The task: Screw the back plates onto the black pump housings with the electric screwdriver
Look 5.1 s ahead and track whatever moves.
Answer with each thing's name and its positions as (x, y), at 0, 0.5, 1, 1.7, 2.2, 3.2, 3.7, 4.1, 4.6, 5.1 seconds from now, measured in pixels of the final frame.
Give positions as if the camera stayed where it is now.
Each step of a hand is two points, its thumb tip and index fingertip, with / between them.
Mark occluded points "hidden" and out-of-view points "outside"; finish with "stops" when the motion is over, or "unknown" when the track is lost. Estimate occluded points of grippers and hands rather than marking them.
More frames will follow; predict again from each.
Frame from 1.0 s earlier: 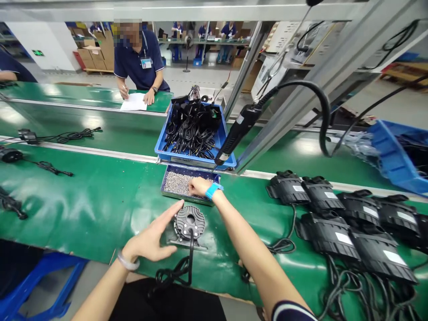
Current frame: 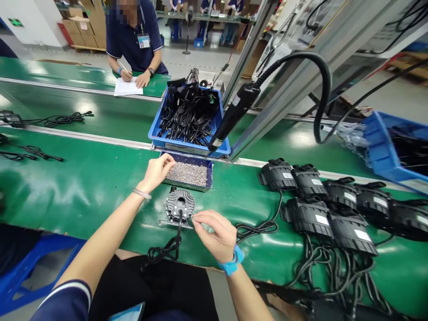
black electric screwdriver: (233, 116) (233, 116) (233, 116) (233, 116) (233, 116) (233, 116) (277, 115) hidden (264, 173) hidden
left hand: (174, 164)/(175, 166) (159, 204)/(157, 203) (164, 211)/(169, 213) (172, 176)/(172, 180) (173, 168)/(176, 170) (169, 204)/(180, 190) (184, 231)/(180, 201) (181, 223)/(178, 195) (185, 224)/(182, 195) (186, 224)/(182, 195)
right hand: (196, 218)/(192, 222) (197, 182)/(194, 184) (192, 179)/(195, 178) (197, 181)/(193, 184) (198, 202)/(190, 201) (221, 133)/(222, 126) (233, 134)/(249, 107) unknown

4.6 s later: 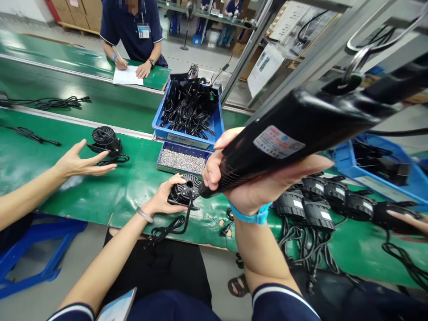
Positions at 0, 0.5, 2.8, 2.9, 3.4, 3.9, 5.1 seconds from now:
black pump housing with cord: (185, 191) (184, 191) (194, 194) (193, 195) (194, 195) (189, 189) (187, 189)
black electric screwdriver: (284, 138) hidden (217, 127) (209, 126) (197, 124) hidden hidden
left hand: (185, 208)/(183, 183) (186, 209)/(184, 183) (205, 206)/(196, 190) (205, 206)/(196, 190) (205, 208)/(196, 191) (201, 204)/(191, 180) (194, 201)/(189, 188)

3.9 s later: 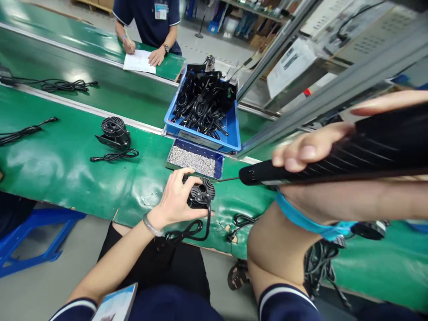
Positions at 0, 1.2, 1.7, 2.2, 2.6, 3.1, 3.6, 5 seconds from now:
black pump housing with cord: (201, 193) (194, 192) (194, 190) (196, 204) (189, 223) (191, 229) (192, 231) hidden
black electric screwdriver: hidden hidden (272, 149) (263, 111) stops
left hand: (211, 209)/(202, 183) (203, 205)/(198, 190) (198, 203)/(207, 176) (210, 184)/(207, 173) (200, 190)/(203, 192) (198, 195)/(204, 196) (191, 191)/(199, 196) (192, 213)/(202, 204)

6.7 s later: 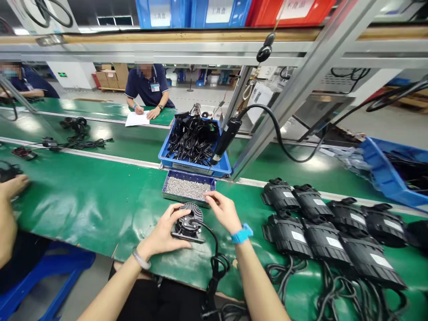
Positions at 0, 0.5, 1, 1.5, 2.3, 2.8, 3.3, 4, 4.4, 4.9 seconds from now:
left hand: (190, 252)/(189, 212) (190, 191)/(189, 192) (185, 190)/(186, 189) (175, 201)/(179, 196) (174, 225)/(180, 227) unknown
right hand: (203, 196)/(202, 197) (201, 198)/(206, 202) (199, 187)/(202, 189) (208, 216)/(207, 218) (209, 235)/(203, 235) (195, 192)/(201, 198) (193, 187)/(197, 191) (206, 213)/(204, 217) (204, 211)/(201, 217) (209, 218)/(201, 212)

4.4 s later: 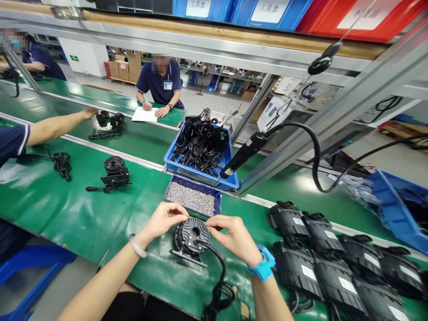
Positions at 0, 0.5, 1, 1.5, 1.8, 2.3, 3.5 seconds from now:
black electric screwdriver: (244, 154) (244, 154) (244, 154) (289, 182) (334, 227) (291, 227) (305, 242)
left hand: (189, 218)/(188, 219) (186, 224)/(191, 222) (186, 289)/(195, 230) (190, 263)/(192, 229) stops
right hand: (207, 226)/(202, 231) (212, 235)/(203, 226) (239, 175)/(257, 158) (271, 176)/(271, 159) unknown

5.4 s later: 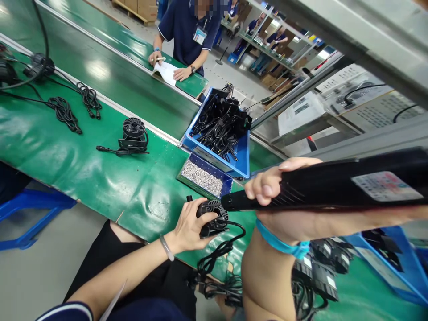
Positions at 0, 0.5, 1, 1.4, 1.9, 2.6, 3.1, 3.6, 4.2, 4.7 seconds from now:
black pump housing with cord: (213, 218) (214, 219) (213, 213) (206, 211) (207, 214) (202, 211) (197, 242) (205, 248) (227, 227) (249, 194)
black electric screwdriver: (334, 185) (328, 189) (371, 215) (407, 237) (397, 241) (299, 160) stops
left hand: (217, 235)/(216, 214) (217, 237)/(219, 216) (214, 225)/(221, 205) (206, 228)/(223, 203) (210, 226)/(219, 207) (209, 216)/(208, 187) (202, 210)/(201, 205) (199, 254)/(201, 214) (217, 246)/(212, 216) (198, 262)/(216, 244)

